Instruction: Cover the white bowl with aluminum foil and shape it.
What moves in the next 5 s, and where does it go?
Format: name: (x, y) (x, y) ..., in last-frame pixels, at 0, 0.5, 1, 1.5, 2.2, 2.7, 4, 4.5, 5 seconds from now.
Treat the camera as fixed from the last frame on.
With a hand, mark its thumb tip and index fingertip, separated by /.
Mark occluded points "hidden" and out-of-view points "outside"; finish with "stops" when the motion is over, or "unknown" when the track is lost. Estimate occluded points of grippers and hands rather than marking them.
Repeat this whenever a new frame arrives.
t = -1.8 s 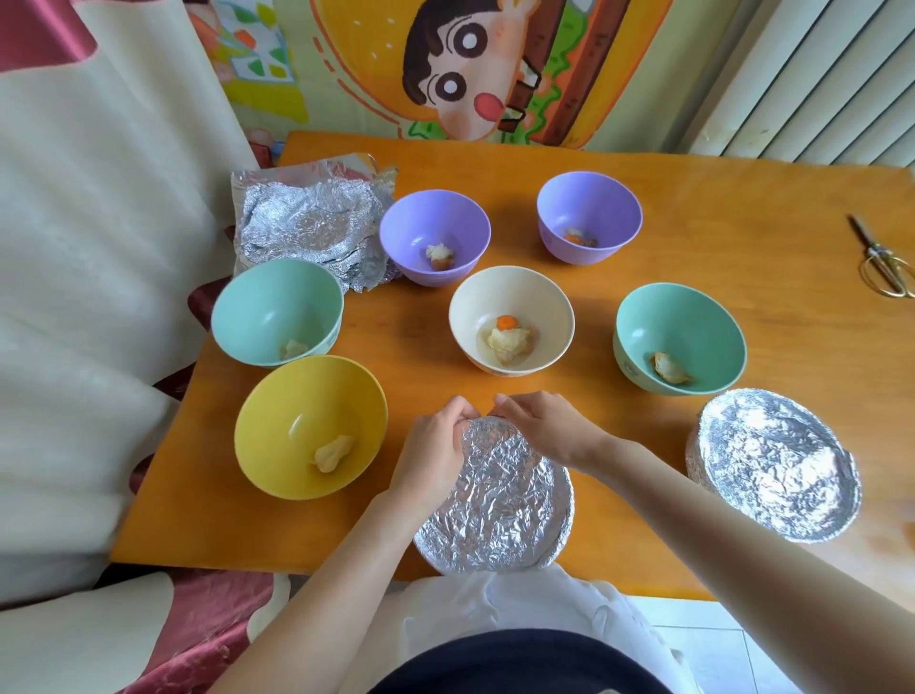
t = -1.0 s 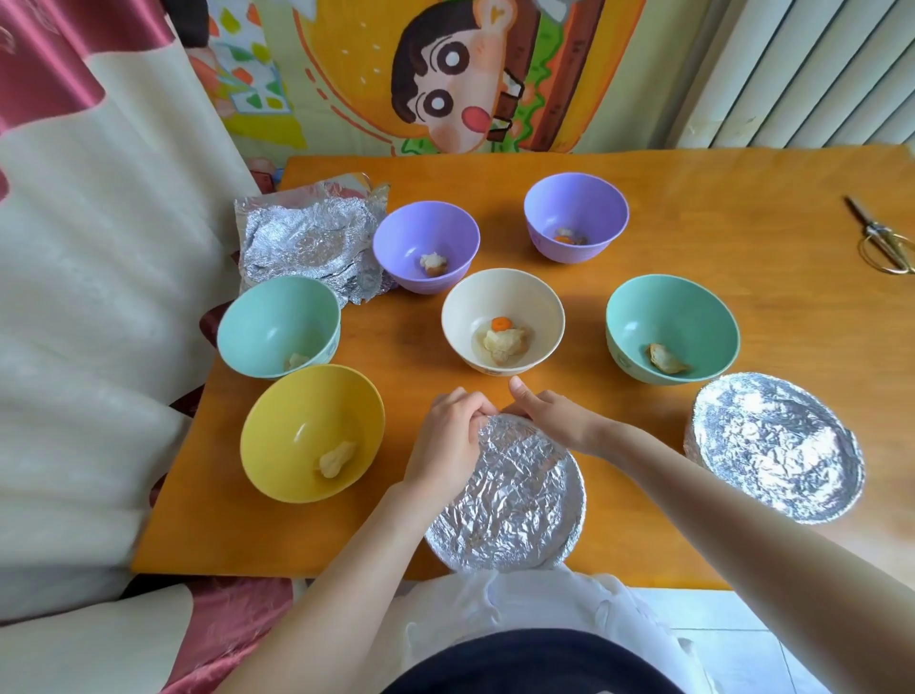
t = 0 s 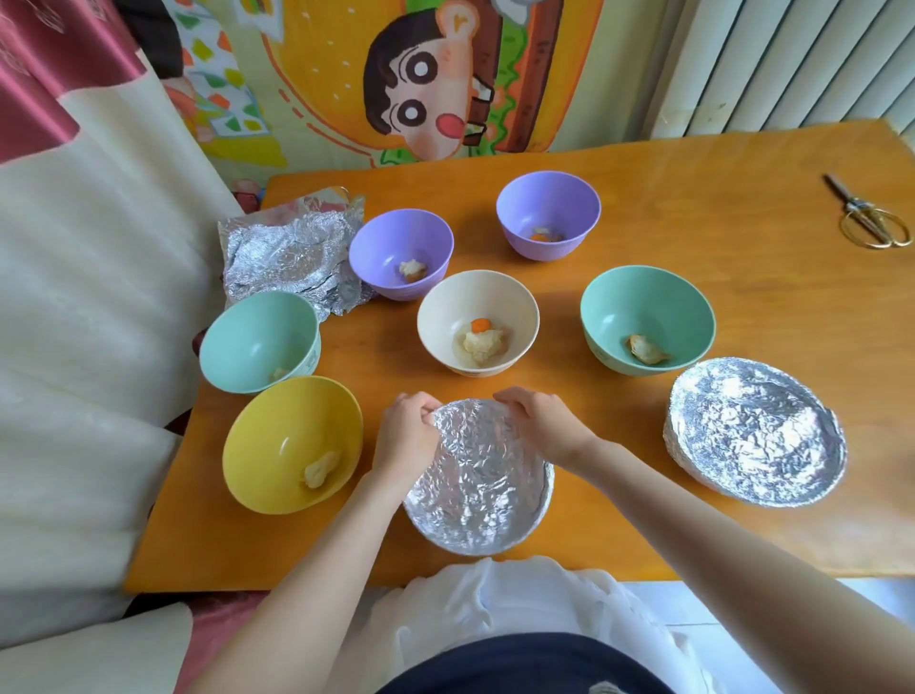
foil-covered white bowl: (479, 477) (500, 488) (523, 487) (524, 492) (499, 488) (495, 489) (477, 482) (484, 492) (494, 493)
left hand: (418, 412)/(438, 404) (459, 413)/(475, 412) (497, 409)/(506, 414) (496, 415)/(508, 420) (457, 415)/(467, 418) (468, 406)/(482, 405) (435, 414)/(445, 396) (449, 413)/(464, 407) (461, 408)/(476, 404)
right hand: (508, 399)/(494, 394) (500, 380)/(503, 418) (512, 351)/(497, 413) (504, 362)/(491, 419) (508, 395)/(501, 426) (508, 409)/(489, 416) (501, 396)/(485, 402) (486, 405)/(495, 435) (487, 384)/(483, 422)

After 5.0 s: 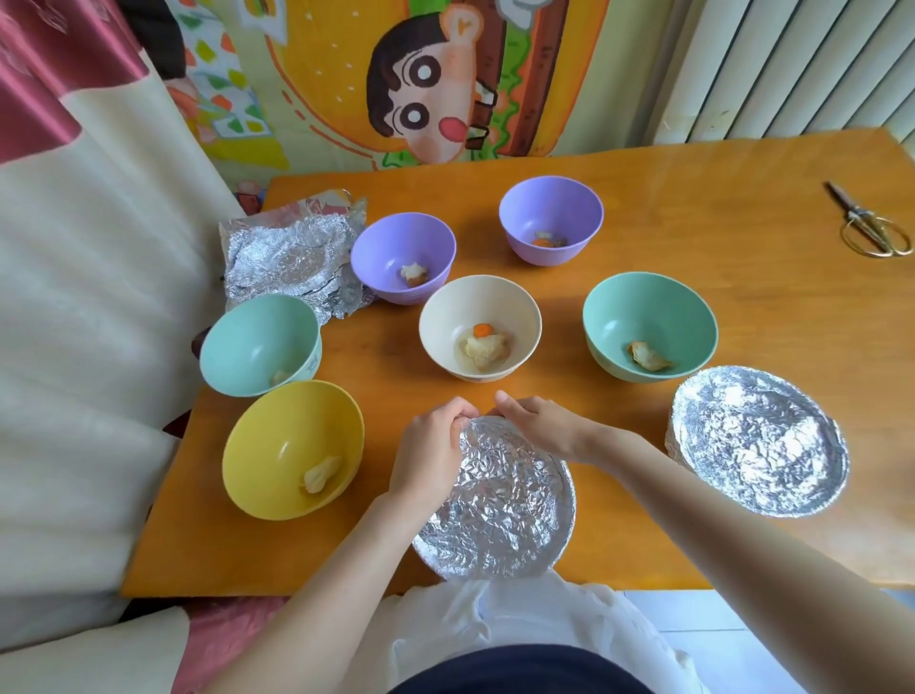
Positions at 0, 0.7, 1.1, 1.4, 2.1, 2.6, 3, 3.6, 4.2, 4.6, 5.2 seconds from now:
foil-covered white bowl: (495, 499) (502, 539) (476, 561) (454, 560) (421, 526) (416, 501) (446, 506) (450, 504) (438, 493) (440, 499) (439, 502)
left hand: (463, 413)/(478, 410) (463, 443)/(478, 442) (446, 467)/(453, 469) (426, 460)/(433, 466) (404, 431)/(412, 438) (388, 414)/(401, 416) (414, 426)/(429, 420) (415, 430)/(434, 421) (418, 410)/(432, 414) (413, 422)/(439, 413) (405, 429)/(434, 416)
right hand: (489, 390)/(484, 427) (515, 416)/(490, 454) (494, 450)/(497, 487) (468, 443)/(481, 483) (435, 406)/(416, 444) (448, 405)/(433, 420) (465, 428)/(446, 426) (454, 417)/(435, 425) (472, 416)/(450, 416) (456, 417)/(452, 426) (476, 429)/(461, 429)

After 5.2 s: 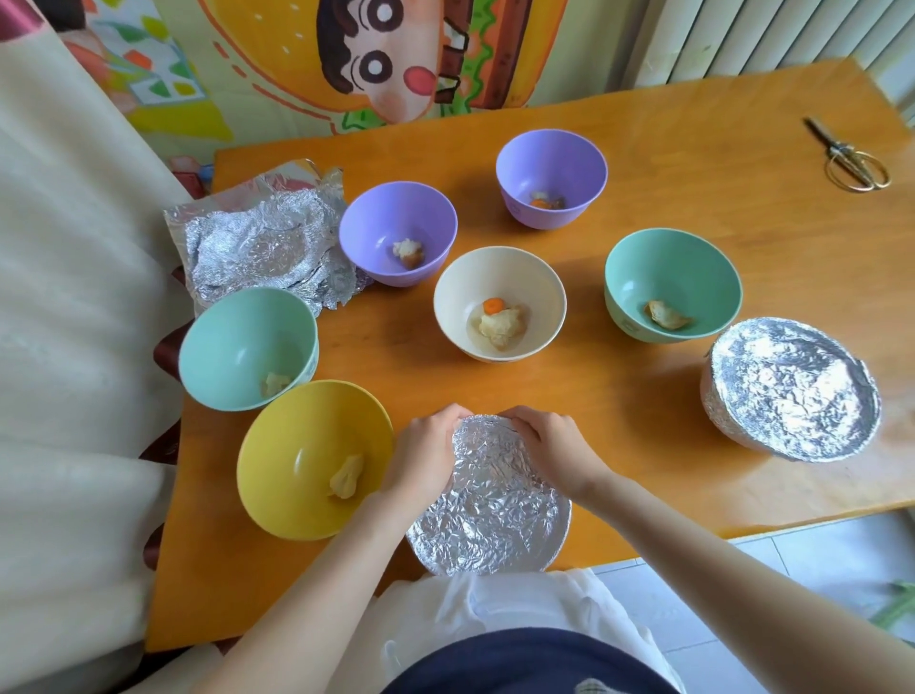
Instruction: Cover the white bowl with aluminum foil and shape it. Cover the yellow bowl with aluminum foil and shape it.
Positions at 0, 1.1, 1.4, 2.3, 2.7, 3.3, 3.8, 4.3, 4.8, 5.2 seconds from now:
foil-covered white bowl: (489, 497) (497, 486) (501, 495) (494, 490) (493, 481) (518, 445) (528, 434) (562, 447) (571, 442) (571, 442)
left hand: (439, 425)/(466, 407) (450, 407)/(467, 394) (448, 421)/(469, 402) (439, 420)/(457, 396) (431, 409)/(440, 396) (441, 389)/(454, 384) (455, 416)/(467, 423) (496, 401)/(504, 408) (405, 362)/(405, 338) (265, 316)/(279, 275)
right hand: (517, 415)/(498, 416) (530, 408)/(506, 406) (522, 406)/(497, 400) (529, 416)/(521, 440) (540, 427)/(554, 455) (581, 402)/(565, 421) (586, 382)/(564, 366) (580, 390)/(550, 348) (550, 369)/(542, 359) (419, 313)/(398, 292)

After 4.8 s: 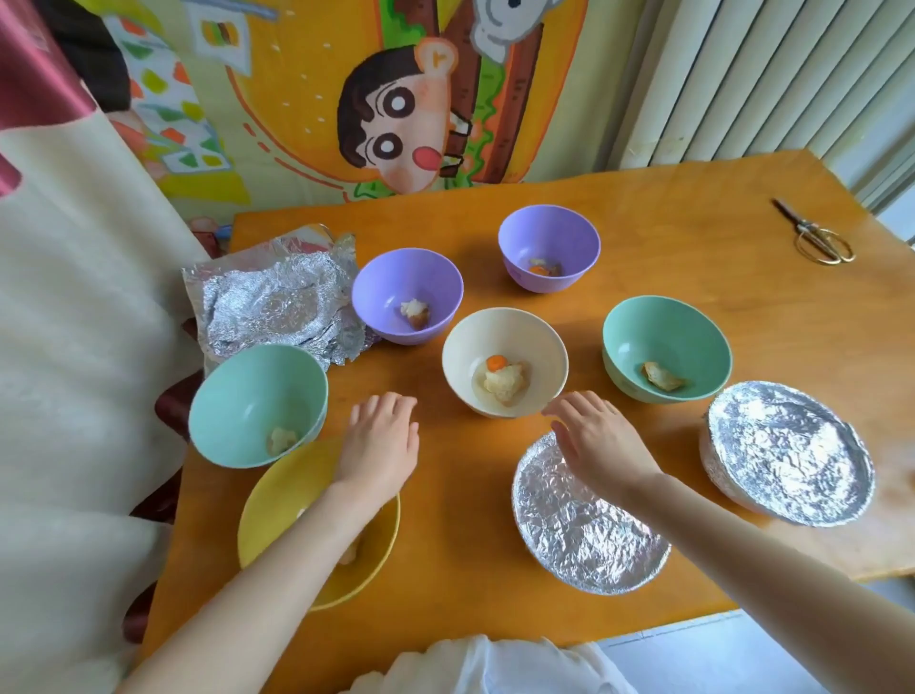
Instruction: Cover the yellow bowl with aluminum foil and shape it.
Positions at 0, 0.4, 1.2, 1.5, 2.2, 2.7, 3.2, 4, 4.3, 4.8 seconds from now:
crinkled aluminum foil sheet: (276, 302) (276, 302) (281, 297) (261, 272) (281, 328) (304, 403) (319, 482) (347, 491) (328, 517) (308, 535)
left hand: (413, 419)/(413, 395) (277, 372)/(293, 333) (223, 383)/(230, 351) (211, 374)/(222, 347) (227, 342)/(220, 361) (210, 424)/(236, 410) (238, 493)/(244, 525) (266, 511)/(281, 502) (226, 551)/(232, 560) (199, 565)/(205, 583)
right hand: (555, 427)/(546, 418) (427, 371)/(406, 351) (319, 315)/(313, 317) (268, 258)/(276, 260) (291, 332)/(286, 299) (365, 360)/(394, 379) (396, 435)/(423, 463) (424, 448)/(436, 456) (410, 465)/(426, 492) (377, 478)/(395, 465)

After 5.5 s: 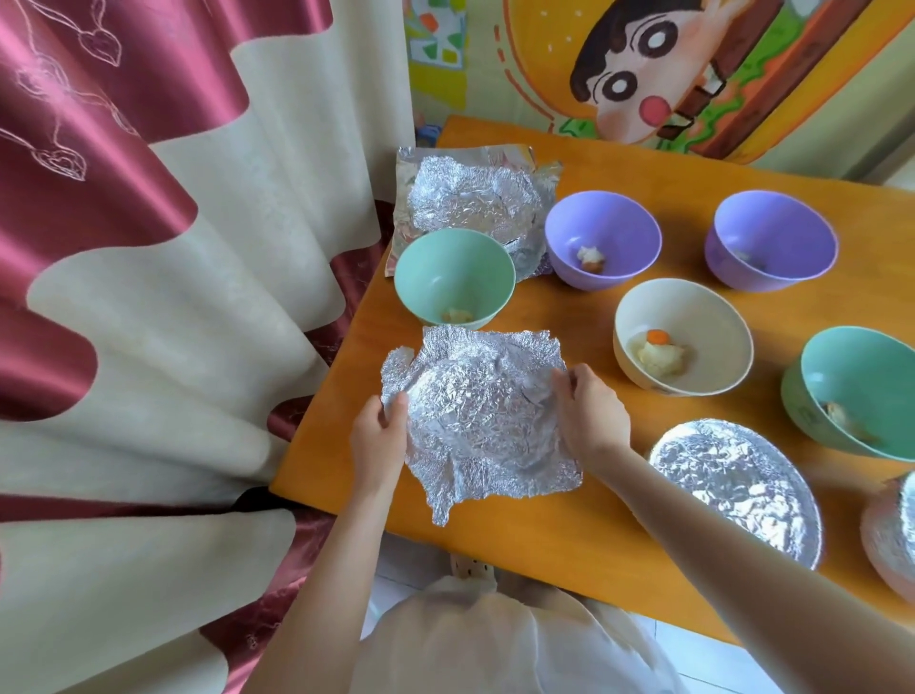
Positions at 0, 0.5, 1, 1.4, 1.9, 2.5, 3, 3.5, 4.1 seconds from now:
left hand: (403, 390)/(401, 424) (393, 387)/(397, 408) (400, 388)/(401, 421) (402, 388)/(403, 402) (459, 405)/(480, 387) (466, 385)/(466, 338) (461, 359)/(468, 341) (407, 346)/(385, 328) (398, 417)/(415, 435)
right hand: (560, 367)/(564, 391) (554, 362)/(559, 397) (557, 373)/(563, 410) (554, 380)/(560, 401) (523, 407)/(509, 375) (503, 406)/(508, 358) (511, 366)/(512, 354) (562, 360)/(572, 361) (568, 395)/(561, 429)

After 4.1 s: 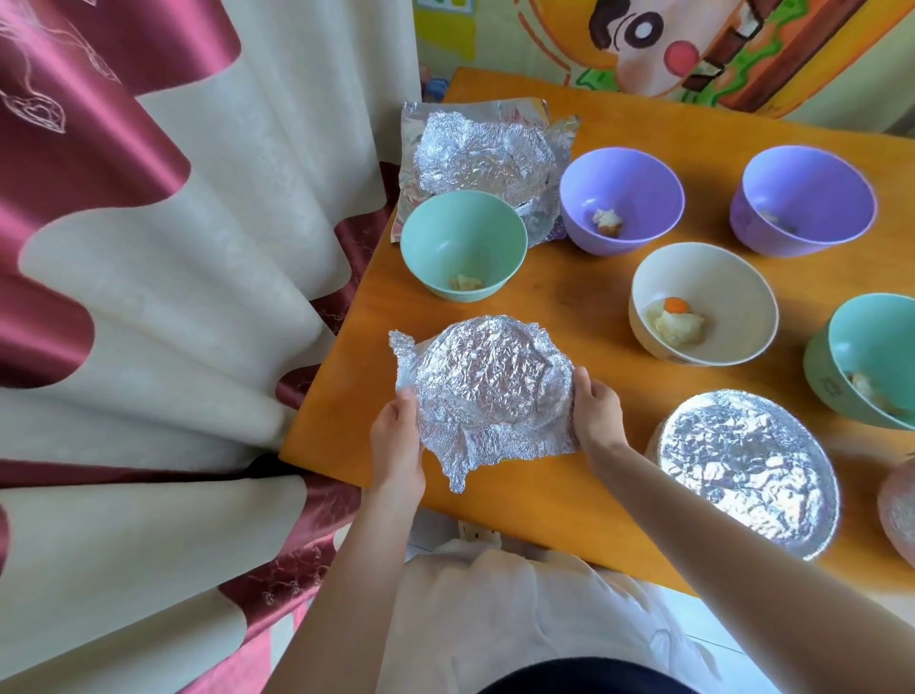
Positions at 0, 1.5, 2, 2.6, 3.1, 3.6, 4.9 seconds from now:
crinkled aluminum foil sheet: (486, 393) (496, 386) (504, 384) (507, 385) (509, 388) (514, 393) (513, 404)
left hand: (406, 387)/(423, 405) (425, 385)/(437, 396) (435, 393)/(456, 387) (435, 388)/(448, 390) (445, 398)/(462, 393) (437, 395)/(453, 392) (470, 329)/(471, 342)
right hand: (581, 365)/(573, 400) (555, 380)/(580, 351) (551, 390)/(571, 388) (576, 342)/(565, 381) (585, 356)/(571, 387) (593, 378)/(579, 395) (560, 335)/(555, 359)

